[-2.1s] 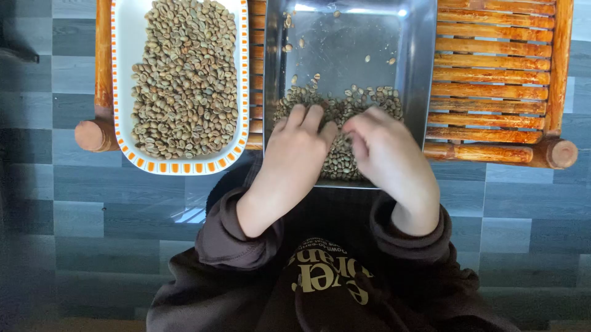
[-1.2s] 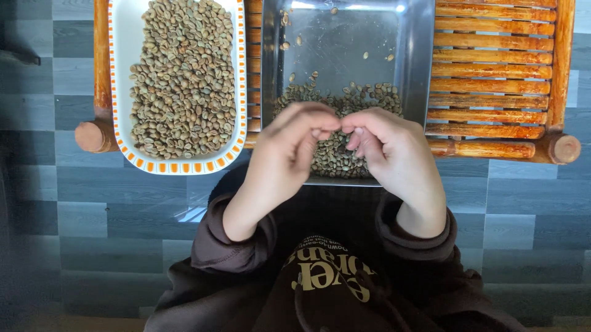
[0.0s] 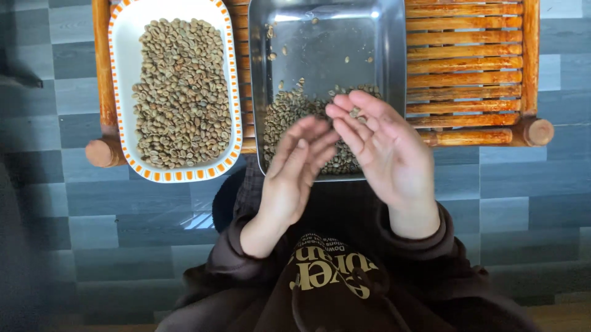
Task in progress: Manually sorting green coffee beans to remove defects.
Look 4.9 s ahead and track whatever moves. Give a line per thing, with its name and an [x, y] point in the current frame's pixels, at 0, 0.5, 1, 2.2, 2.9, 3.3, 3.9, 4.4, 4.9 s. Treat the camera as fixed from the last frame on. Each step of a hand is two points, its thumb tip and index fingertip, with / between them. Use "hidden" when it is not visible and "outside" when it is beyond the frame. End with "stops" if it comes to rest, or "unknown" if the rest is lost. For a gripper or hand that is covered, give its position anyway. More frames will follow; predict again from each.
pale green coffee bean: hidden hidden hidden hidden hidden hidden hidden [297, 129] [323, 145]
left hand: [305, 144]/[315, 118] [295, 136]/[311, 126] [199, 138]/[194, 106] [279, 141]/[282, 130] [322, 159]/[329, 137] [316, 155]/[319, 147] [319, 144]/[320, 135] [298, 132]/[307, 139] [319, 153]/[329, 148]
right hand: [379, 121]/[353, 92] [367, 152]/[349, 119] [363, 144]/[374, 112] [368, 114]/[343, 94] [343, 160]/[340, 145] [334, 153]/[342, 149] [357, 142]/[351, 133] [360, 135]/[353, 129] [357, 137]/[350, 129]

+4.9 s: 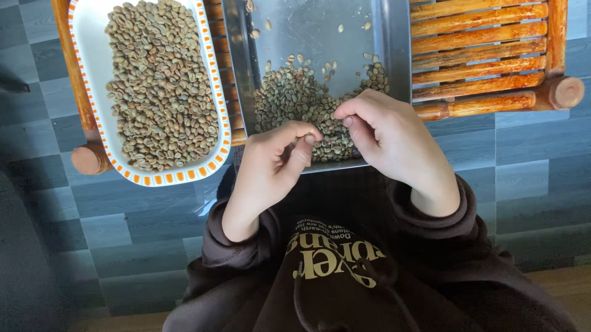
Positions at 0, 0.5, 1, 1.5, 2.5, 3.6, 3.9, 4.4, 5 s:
pale green coffee bean: [311, 136] [315, 136] [314, 133] [254, 120] hidden hidden hidden hidden hidden
left hand: [308, 145]/[319, 139] [312, 143]/[322, 130] [312, 141]/[317, 133] [259, 122]/[269, 115] [285, 134]/[283, 120] [304, 139]/[305, 131] [301, 127]/[298, 125] [176, 119]/[168, 107] [284, 138]/[286, 116]
right hand: [349, 123]/[341, 116] [348, 126]/[340, 118] [350, 126]/[341, 119] [349, 125]/[342, 118] [325, 144]/[320, 126] [319, 138]/[321, 131] [325, 128]/[326, 126] [316, 135]/[317, 130] [313, 126]/[315, 129]

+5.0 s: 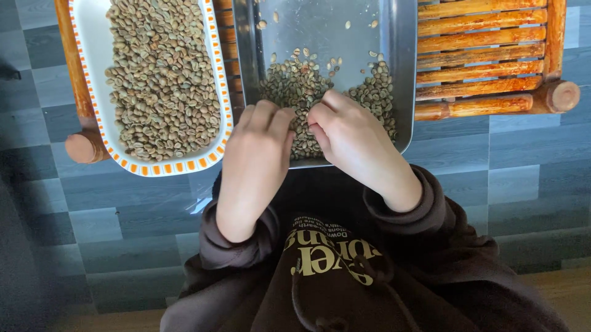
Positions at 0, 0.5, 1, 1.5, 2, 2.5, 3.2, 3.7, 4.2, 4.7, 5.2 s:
left hand: [287, 135]/[291, 112] [289, 121]/[296, 123] [313, 125]/[318, 124] [201, 102]/[183, 80] [312, 132]/[312, 117] [315, 132]/[331, 123] [294, 125]/[294, 127] [215, 111]/[213, 105] [271, 116]/[269, 110] [291, 124]/[294, 116] [296, 118]/[303, 112]
right hand: [317, 123]/[318, 126] [321, 126]/[320, 123] [331, 116]/[330, 122] [329, 119]/[326, 118] [323, 135]/[320, 124] [325, 132]/[325, 126] [324, 129]/[319, 127] [318, 119]/[308, 108] [310, 117]/[307, 114] [366, 102]/[361, 99] [355, 122]/[349, 113]

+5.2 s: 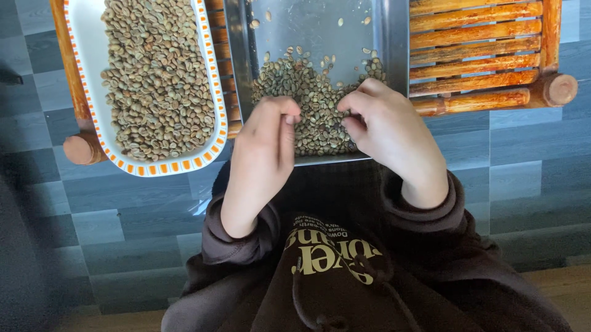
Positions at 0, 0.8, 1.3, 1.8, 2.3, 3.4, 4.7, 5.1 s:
left hand: [289, 119]/[297, 114] [297, 113]/[310, 111] [283, 115]/[301, 118] [299, 126]/[313, 105] [259, 112]/[284, 97] [313, 125]/[314, 104] [265, 105]/[287, 98] [255, 105]/[270, 93]
right hand: [350, 123]/[344, 113] [354, 112]/[354, 110] [329, 117]/[324, 113] [345, 98]/[334, 105] [342, 117]/[324, 101] [352, 119]/[343, 108] [323, 121]/[314, 123] [320, 122]/[317, 123]

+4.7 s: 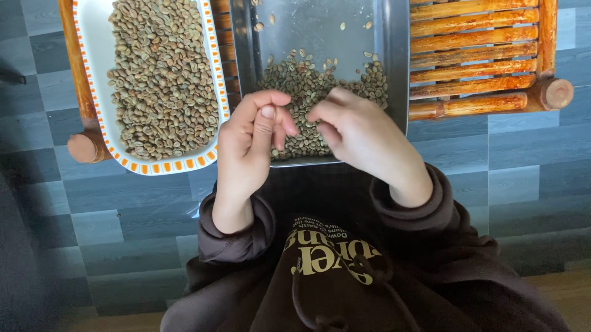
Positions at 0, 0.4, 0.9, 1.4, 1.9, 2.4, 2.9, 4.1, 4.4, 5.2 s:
left hand: [268, 106]/[290, 99] [258, 106]/[273, 95] [261, 107]/[277, 90] [263, 113]/[280, 93] [240, 109]/[250, 91] [243, 111]/[256, 92] [244, 111]/[257, 94] [258, 111]/[284, 99] [175, 113]/[173, 94] [229, 111]/[230, 103]
right hand: [324, 123]/[315, 125] [321, 124]/[318, 125] [306, 135]/[305, 133] [321, 114]/[311, 118] [291, 140]/[286, 134] [288, 134]/[287, 135] [290, 136]/[288, 135] [337, 112]/[323, 112] [366, 90]/[363, 74] [351, 106]/[323, 92]

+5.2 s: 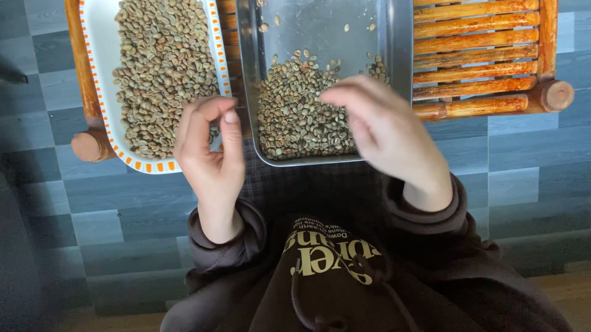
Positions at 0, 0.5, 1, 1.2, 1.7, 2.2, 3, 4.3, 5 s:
left hand: [232, 113]/[233, 105] [308, 141]/[312, 132] [301, 142]/[306, 134] [304, 141]/[307, 134] [301, 136]/[313, 131] [311, 139]/[320, 118] [296, 124]/[319, 99] [272, 108]/[275, 100] [311, 112]/[315, 100]
right hand: [352, 110]/[324, 96] [334, 132]/[329, 119] [359, 113]/[354, 103] [351, 141]/[341, 131] [345, 134]/[346, 132] [353, 109]/[342, 112] [318, 119]/[316, 112] [343, 111]/[336, 112] [359, 109]/[353, 104]

